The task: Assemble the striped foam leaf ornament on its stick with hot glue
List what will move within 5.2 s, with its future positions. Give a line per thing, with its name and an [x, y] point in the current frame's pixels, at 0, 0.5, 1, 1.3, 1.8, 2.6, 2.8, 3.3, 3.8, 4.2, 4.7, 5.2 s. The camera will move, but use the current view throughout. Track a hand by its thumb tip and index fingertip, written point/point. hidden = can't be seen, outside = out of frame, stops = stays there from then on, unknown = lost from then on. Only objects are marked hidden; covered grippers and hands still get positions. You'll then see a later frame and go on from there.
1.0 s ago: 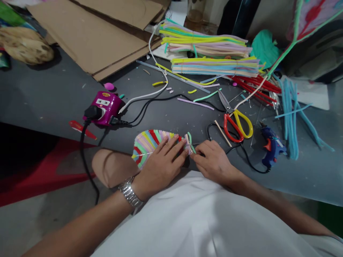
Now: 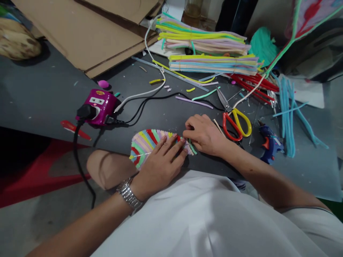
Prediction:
blue hot glue gun: [271, 142] [271, 142] [271, 142] [271, 142] [271, 142] [271, 142] [271, 142] [271, 142] [281, 141] [289, 139] [221, 142] [216, 142]
right hand: [189, 135]/[186, 138] [188, 137]/[188, 138] [192, 153]/[193, 156] [191, 152]/[192, 156] [192, 152]/[192, 156] [189, 135]/[189, 139] [192, 136]/[189, 140] [271, 147]/[271, 144] [279, 147]/[279, 156] [274, 154]/[258, 143] [211, 153]/[211, 149] [207, 152]/[210, 150]

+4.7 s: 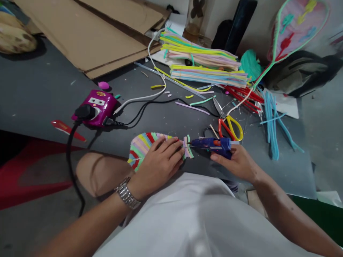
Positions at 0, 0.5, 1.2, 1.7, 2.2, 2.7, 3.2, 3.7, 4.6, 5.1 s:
blue hot glue gun: [217, 146] [213, 145] [213, 145] [213, 147] [213, 147] [214, 149] [216, 148] [215, 149] [213, 144] [208, 141]
right hand: [209, 155]/[208, 152] [205, 154]/[207, 153] [206, 155]/[209, 155] [207, 156]/[209, 155] [207, 157]/[209, 154] [209, 159]/[213, 159] [209, 158]/[213, 159] [209, 158]/[212, 159] [204, 157]/[204, 159] [201, 154]/[201, 156]

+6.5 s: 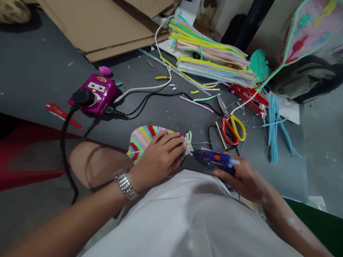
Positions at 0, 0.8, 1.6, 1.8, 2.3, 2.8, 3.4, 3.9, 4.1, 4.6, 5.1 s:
blue hot glue gun: [217, 158] [217, 158] [217, 158] [216, 158] [221, 156] [219, 156] [219, 156] [218, 155] [219, 155] [221, 154] [223, 152]

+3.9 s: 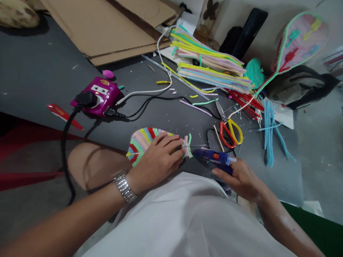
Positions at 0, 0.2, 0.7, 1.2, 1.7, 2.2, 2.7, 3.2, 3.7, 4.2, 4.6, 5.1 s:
blue hot glue gun: [216, 158] [216, 157] [218, 156] [221, 154] [230, 158] [218, 163] [214, 163] [213, 165] [213, 165] [213, 165] [211, 165] [217, 166]
left hand: [182, 157]/[185, 153] [182, 157]/[186, 153] [182, 157]/[185, 153] [181, 156]/[188, 151] [180, 151]/[187, 149] [185, 146]/[187, 148] stops
right hand: [213, 168]/[219, 174] [213, 168]/[220, 173] [213, 170]/[218, 173] [215, 166]/[216, 169] [224, 172]/[225, 175] [214, 173]/[221, 175] [213, 172]/[219, 175] [217, 174]/[220, 176] [219, 174]/[220, 175] [218, 174]/[220, 175] [217, 173]/[219, 175] [215, 176]/[222, 179]

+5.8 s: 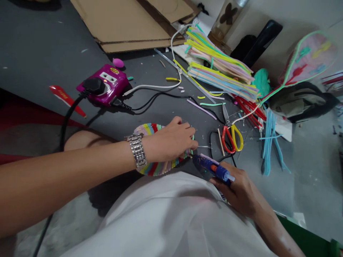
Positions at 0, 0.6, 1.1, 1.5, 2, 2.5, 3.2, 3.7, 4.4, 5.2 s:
blue hot glue gun: [214, 168] [219, 166] [213, 162] [213, 162] [215, 156] [216, 155] [217, 155] [260, 157] [261, 161] [261, 161]
short beige pipe cleaner piece: [221, 142] [221, 142] [221, 142] [221, 142] [221, 142] [221, 142] [221, 142] [221, 142] [221, 142] [196, 120]
left hand: [186, 146]/[188, 149] [183, 156]/[188, 153] [187, 155]/[186, 154] [187, 154]/[186, 154] [187, 155]/[186, 154] [185, 155]/[188, 154] [180, 154]/[187, 154] [180, 155]/[188, 154] [181, 156]/[190, 152] [183, 157]/[189, 151]
right hand: [212, 178]/[218, 181] [215, 175]/[223, 181] [211, 171]/[217, 174] [210, 169]/[217, 173] [210, 166]/[218, 172] [211, 166]/[221, 174] [211, 167]/[219, 173] [259, 163]/[247, 164] [243, 157]/[239, 155] [205, 126]/[205, 126]

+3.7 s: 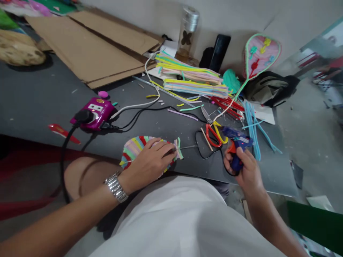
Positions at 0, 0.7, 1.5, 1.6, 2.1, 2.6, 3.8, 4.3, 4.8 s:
blue hot glue gun: [237, 142] [244, 147] stops
short beige pipe cleaner piece: [207, 139] [207, 139] [177, 124] [168, 129] [171, 125] [171, 132] [174, 137] [181, 136] [175, 138]
right hand: [235, 147]/[230, 152] [226, 147]/[225, 146] [186, 128]/[186, 128] [184, 129]/[183, 129] [174, 131]/[170, 129] [177, 135]/[173, 137] [178, 141]/[176, 138] [182, 142]/[179, 142] [181, 140]/[176, 139]

